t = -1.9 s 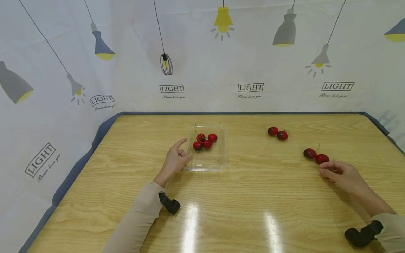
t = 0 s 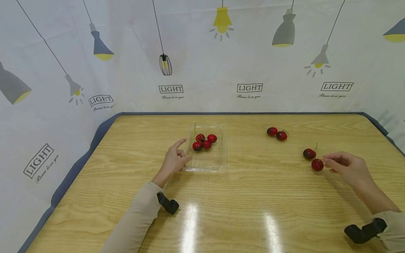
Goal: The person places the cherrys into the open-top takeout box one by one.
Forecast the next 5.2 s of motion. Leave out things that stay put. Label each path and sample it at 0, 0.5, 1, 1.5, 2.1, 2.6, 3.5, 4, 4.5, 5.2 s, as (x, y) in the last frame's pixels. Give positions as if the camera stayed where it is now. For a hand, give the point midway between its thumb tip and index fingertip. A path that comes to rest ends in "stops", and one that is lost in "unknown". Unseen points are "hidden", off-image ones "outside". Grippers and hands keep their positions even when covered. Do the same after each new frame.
red cherry with stem: (318, 165) (311, 162) (299, 159) (283, 153) (273, 148) (261, 144) (236, 141) (226, 140) (218, 140) (203, 139)
right hand: (319, 157) (311, 154) (301, 150) (283, 144) (273, 139) (261, 135) (236, 133) (226, 131) (216, 130) (202, 128)

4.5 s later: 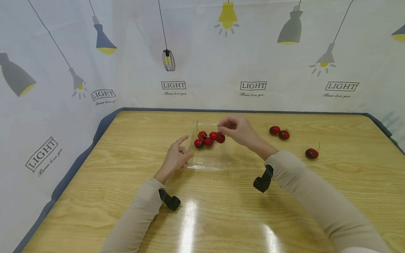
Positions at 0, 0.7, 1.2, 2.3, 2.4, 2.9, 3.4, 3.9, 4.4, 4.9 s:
red cherry with stem: (220, 138) (205, 136) (202, 136) (197, 146) (197, 147) (197, 150) stops
right hand: (219, 128) (204, 126) (202, 127) (196, 136) (196, 136) (197, 139) (197, 139) (198, 138) (199, 137) (202, 134)

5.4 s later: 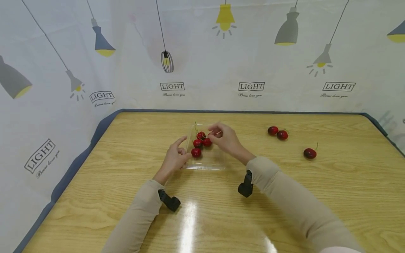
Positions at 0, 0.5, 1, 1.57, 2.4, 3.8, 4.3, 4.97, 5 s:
right hand: (209, 133) (221, 130) (232, 133) (250, 131) (277, 132) (310, 133) (316, 137) (311, 142) (310, 142)

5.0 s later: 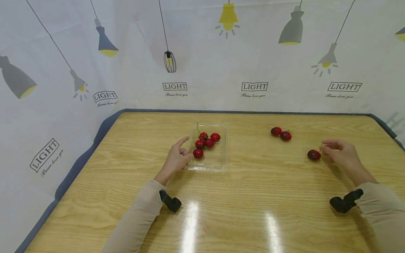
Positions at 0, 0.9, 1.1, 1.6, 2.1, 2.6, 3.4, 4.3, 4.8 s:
red cherry with stem: (314, 155) (314, 155) (314, 155) (313, 156) (313, 155) (311, 152) (312, 150) (308, 149) (306, 150)
right hand: (315, 143) (313, 144) (313, 145) (313, 145) (313, 146) (314, 145) (314, 142) (309, 140) (306, 138)

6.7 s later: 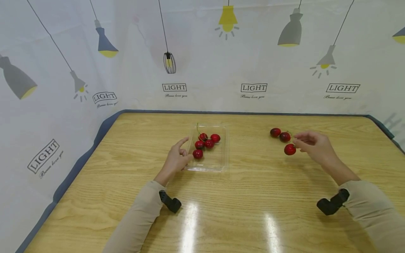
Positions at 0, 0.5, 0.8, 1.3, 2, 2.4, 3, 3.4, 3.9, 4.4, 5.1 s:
red cherry with stem: (290, 149) (285, 148) (281, 145) (276, 144) (267, 140) (257, 138) (249, 137) (241, 138) (233, 138) (225, 139) (215, 142)
right hand: (290, 138) (284, 137) (281, 135) (276, 133) (266, 130) (256, 128) (248, 127) (239, 128) (231, 127) (223, 128) (214, 131)

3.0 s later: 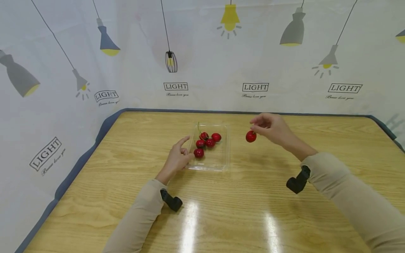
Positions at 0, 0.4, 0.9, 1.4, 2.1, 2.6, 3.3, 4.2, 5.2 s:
red cherry with stem: (251, 136) (242, 137) (234, 137) (226, 138) (216, 141) (212, 142) (207, 147) (208, 149) (216, 150)
right hand: (249, 126) (240, 127) (232, 127) (225, 128) (215, 130) (212, 132) (207, 139) (207, 139) (208, 134)

